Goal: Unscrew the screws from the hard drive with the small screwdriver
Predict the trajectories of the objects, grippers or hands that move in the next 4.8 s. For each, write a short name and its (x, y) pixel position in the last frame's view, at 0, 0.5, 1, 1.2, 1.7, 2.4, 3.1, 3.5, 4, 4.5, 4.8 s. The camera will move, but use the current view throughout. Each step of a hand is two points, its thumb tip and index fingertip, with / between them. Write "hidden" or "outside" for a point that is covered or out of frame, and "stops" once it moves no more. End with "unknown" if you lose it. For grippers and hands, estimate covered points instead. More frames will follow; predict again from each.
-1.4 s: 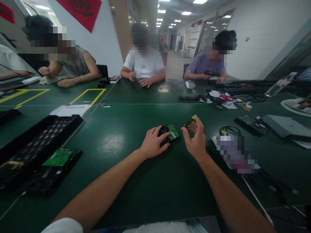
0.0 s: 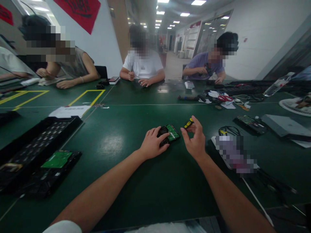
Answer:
small yellow and black screwdriver: (188, 125) (187, 124) (187, 125) (188, 124) (189, 123) (188, 124) (187, 124) (191, 123) (195, 122) (190, 132) (189, 133)
right hand: (183, 129)/(193, 116) (182, 129)/(192, 115) (183, 129)/(192, 116) (184, 129)/(193, 115) (184, 129)/(194, 115) (183, 129)/(193, 116) (183, 129)/(193, 116) (186, 129)/(197, 116) (191, 125)/(197, 115) (188, 132)/(189, 128) (186, 132)/(185, 129)

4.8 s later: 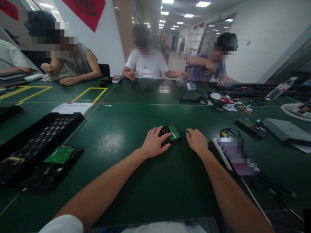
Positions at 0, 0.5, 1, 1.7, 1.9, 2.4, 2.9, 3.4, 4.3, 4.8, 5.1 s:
small yellow and black screwdriver: (190, 134) (189, 135) (185, 138) (186, 138) (188, 134) (199, 127) (199, 126) (199, 128) (194, 130) stops
right hand: (187, 132)/(186, 130) (187, 133)/(186, 133) (181, 136)/(180, 137) (181, 137)/(180, 138) (185, 133)/(183, 131) (192, 126)/(194, 121) (193, 124)/(195, 118) (208, 121)/(197, 123) (201, 124)/(192, 126) (195, 125)/(188, 127) (199, 122)/(188, 128)

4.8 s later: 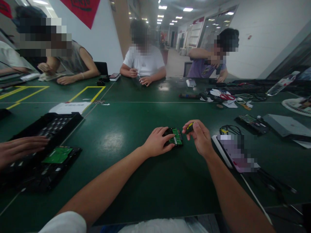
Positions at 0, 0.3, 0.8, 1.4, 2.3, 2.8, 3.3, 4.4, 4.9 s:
small yellow and black screwdriver: (189, 128) (190, 128) (182, 123) (180, 122) (182, 124) (186, 123) (188, 123) (178, 133) (178, 133)
left hand: (173, 146)/(174, 135) (173, 145)/(174, 135) (172, 142)/(172, 133) (172, 142)/(172, 133) (171, 140)/(172, 131) (171, 140)/(172, 131) (170, 143)/(172, 131) (167, 134)/(168, 136) (167, 135)/(167, 136)
right hand: (194, 123)/(187, 125) (198, 120)/(187, 126) (185, 114)/(177, 120) (181, 112)/(173, 118) (186, 117)/(181, 120) (191, 115)/(184, 119) (194, 114)/(186, 119) (177, 135)/(177, 134) (178, 134)/(178, 133)

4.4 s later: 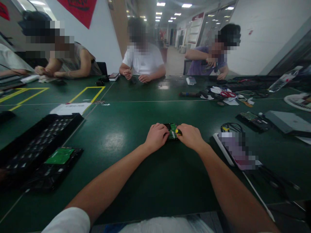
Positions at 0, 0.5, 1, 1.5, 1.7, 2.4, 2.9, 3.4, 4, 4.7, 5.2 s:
small yellow and black screwdriver: (179, 131) (179, 132) (179, 132) (180, 131) (180, 130) (187, 119) (187, 116) (186, 119) (187, 118) stops
left hand: (168, 133)/(169, 134) (168, 134)/(168, 135) (168, 133)/(169, 134) (169, 135)/(170, 135) (168, 134)/(170, 134) (171, 141)/(169, 127) (171, 141)/(173, 129) stops
right hand: (178, 134)/(178, 132) (179, 133)/(179, 132) (179, 134)/(179, 132) (179, 132)/(179, 132) (180, 131)/(179, 131) (187, 121)/(184, 117) (183, 119)/(187, 108) (182, 120)/(186, 109) (182, 121)/(187, 109) (182, 121)/(186, 108) (184, 120)/(187, 106)

